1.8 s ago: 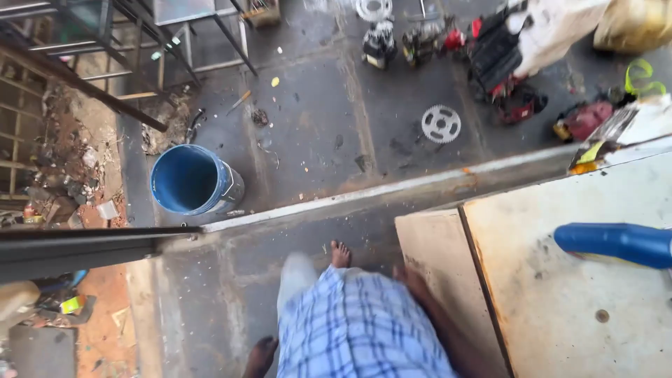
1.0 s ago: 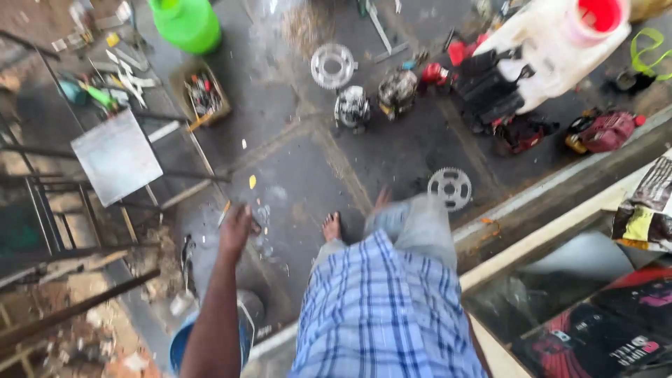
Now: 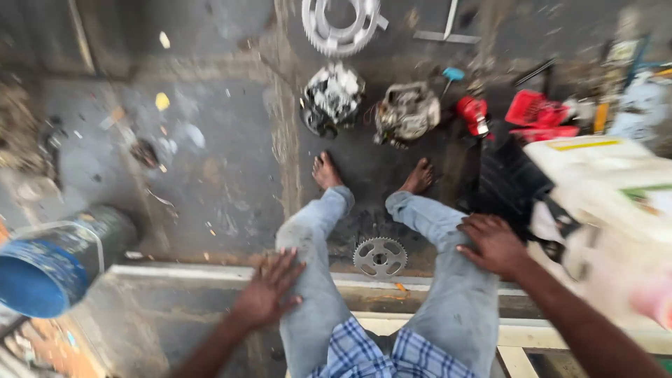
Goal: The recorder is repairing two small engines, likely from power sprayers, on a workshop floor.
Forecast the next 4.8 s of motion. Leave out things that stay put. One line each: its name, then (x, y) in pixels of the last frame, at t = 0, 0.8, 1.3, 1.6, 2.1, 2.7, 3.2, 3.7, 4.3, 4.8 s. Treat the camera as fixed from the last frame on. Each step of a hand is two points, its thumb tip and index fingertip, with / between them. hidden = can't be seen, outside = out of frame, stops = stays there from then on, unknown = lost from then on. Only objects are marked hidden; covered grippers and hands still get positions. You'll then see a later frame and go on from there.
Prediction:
small silver engine with exposed valves and cable: (332, 100) (332, 100) (332, 100) (340, 97) (336, 97) (338, 112) (342, 111) (319, 111) stops
left hand: (298, 293)/(297, 257) (315, 274)/(321, 250) (357, 196)/(344, 167) (340, 129)/(302, 114) (314, 106)/(298, 106) (313, 126)/(299, 122) (304, 132)/(293, 136) (289, 125)/(280, 129) stops
right hand: (461, 247)/(462, 225) (502, 235)/(505, 225) (419, 201)/(428, 170) (399, 156)/(406, 126) (379, 220)/(366, 196) (383, 211)/(371, 187) (376, 214)/(361, 192) (366, 220)/(356, 200) (369, 227)/(359, 209) (358, 230)/(350, 217)

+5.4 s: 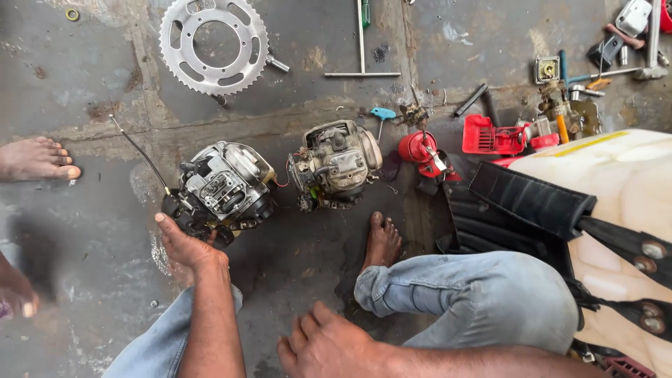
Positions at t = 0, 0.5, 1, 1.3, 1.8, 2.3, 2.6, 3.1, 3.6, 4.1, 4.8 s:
small silver engine with exposed valves and cable: (222, 192) (184, 159) (212, 123) (235, 161) (250, 170) (250, 170) (250, 170) (250, 170) (250, 170) (250, 170) (262, 173)
left hand: (158, 214)/(173, 214) (220, 151)/(218, 158) (300, 191)/(292, 167) (437, 287)/(421, 241) (370, 256)/(365, 210) (320, 238)/(326, 196) (333, 252)/(337, 206) (321, 258)/(328, 212) (356, 321)/(354, 260) outside/(31, 334) (259, 207)/(250, 195)

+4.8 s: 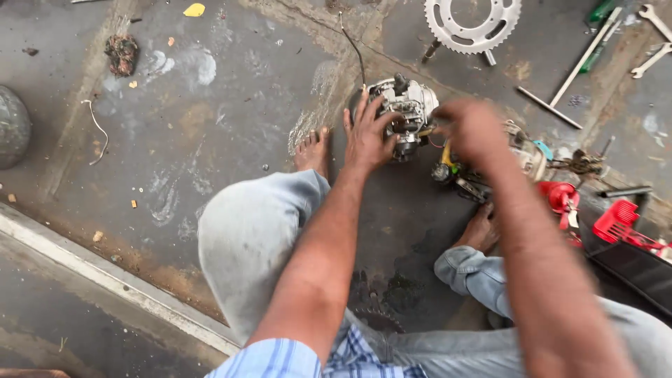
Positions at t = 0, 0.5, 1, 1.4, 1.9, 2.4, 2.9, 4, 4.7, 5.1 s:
left hand: (395, 131)/(396, 117) (400, 141)/(399, 130) (393, 142)/(394, 124) (393, 143)/(391, 114) (393, 143)/(390, 113) (393, 139)/(389, 133) (395, 140)/(390, 135) (392, 142)/(390, 116) (391, 141)/(387, 112) (391, 141)/(387, 111)
right hand: (440, 128)/(438, 109) (411, 135)/(409, 126) (409, 139)/(408, 126) (405, 142)/(408, 122) (406, 142)/(411, 123) (406, 140)/(411, 127) (405, 140)/(413, 126) (403, 138)/(412, 126) (408, 135)/(412, 127) (408, 135)/(411, 126)

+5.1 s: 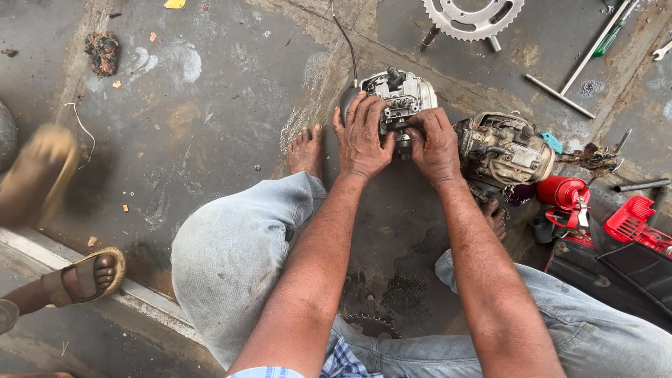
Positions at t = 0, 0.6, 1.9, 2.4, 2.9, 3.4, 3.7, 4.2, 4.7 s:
small silver engine with exposed valves and cable: (393, 109) (392, 111) (391, 111) (392, 111) (394, 111) (393, 113) (408, 103) (405, 125) (405, 116)
left hand: (392, 136)/(386, 104) (391, 136)/(385, 104) (391, 135)/(384, 102) (394, 132)/(394, 119) (392, 128)/(394, 118) (391, 138)/(387, 103) (398, 121)/(397, 72) (345, 108)/(356, 67) (338, 109)/(333, 66)
right hand: (409, 129)/(412, 120) (408, 130)/(412, 119) (409, 130)/(413, 119) (411, 126)/(411, 118) (411, 131)/(413, 124) (402, 141)/(408, 139) (410, 146)/(422, 134) (403, 165)/(427, 139) (410, 160)/(416, 159)

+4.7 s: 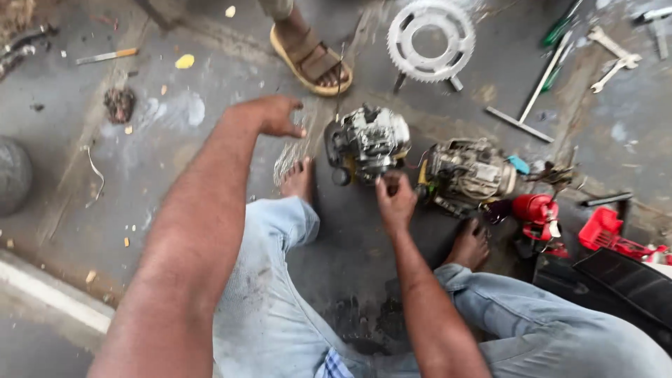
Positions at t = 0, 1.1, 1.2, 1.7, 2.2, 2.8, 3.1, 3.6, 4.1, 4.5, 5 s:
small silver engine with exposed valves and cable: (369, 144) (386, 139) (387, 139) (380, 145) (379, 145) (375, 144) (376, 142) (374, 143) (368, 144) (373, 140) (366, 140)
left hand: (306, 139)/(302, 106) (379, 161)/(381, 146) (378, 161)/(379, 146) (374, 161)/(376, 146) (375, 158)/(380, 144) (379, 164)/(381, 144) (378, 163)/(379, 145) (375, 163)/(375, 146) stops
right hand: (377, 182)/(383, 181) (385, 160)/(399, 155) (385, 162)/(397, 156) (383, 161)/(399, 156) (390, 170)/(403, 163) (395, 161)/(398, 164) (386, 162)/(390, 165) (382, 163)/(386, 164) (399, 150)/(407, 142) (443, 146)/(434, 137) (398, 160)/(402, 162)

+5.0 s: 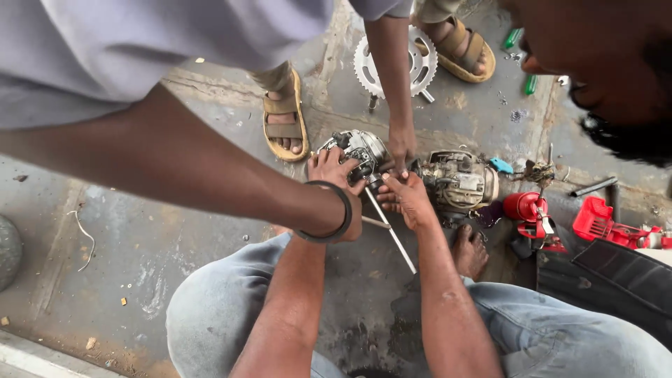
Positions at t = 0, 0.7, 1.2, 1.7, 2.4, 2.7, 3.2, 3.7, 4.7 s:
small silver engine with exposed valves and cable: (352, 162) (354, 166) (360, 170) (362, 177) (365, 189) (364, 188) (365, 200) (373, 178) (370, 176)
left hand: (364, 187)/(358, 167) (363, 188)/(357, 172) (364, 206)/(360, 190) (348, 273)/(350, 268) (353, 280)/(352, 272) (349, 282)/(347, 271) (361, 282)/(357, 274) (358, 273)/(353, 265) (368, 228)/(368, 211)
right hand: (385, 178)/(389, 180) (377, 191)/(370, 210) (377, 195)/(378, 212) (387, 198)/(396, 215) outside/(444, 377) outside outside outside outside

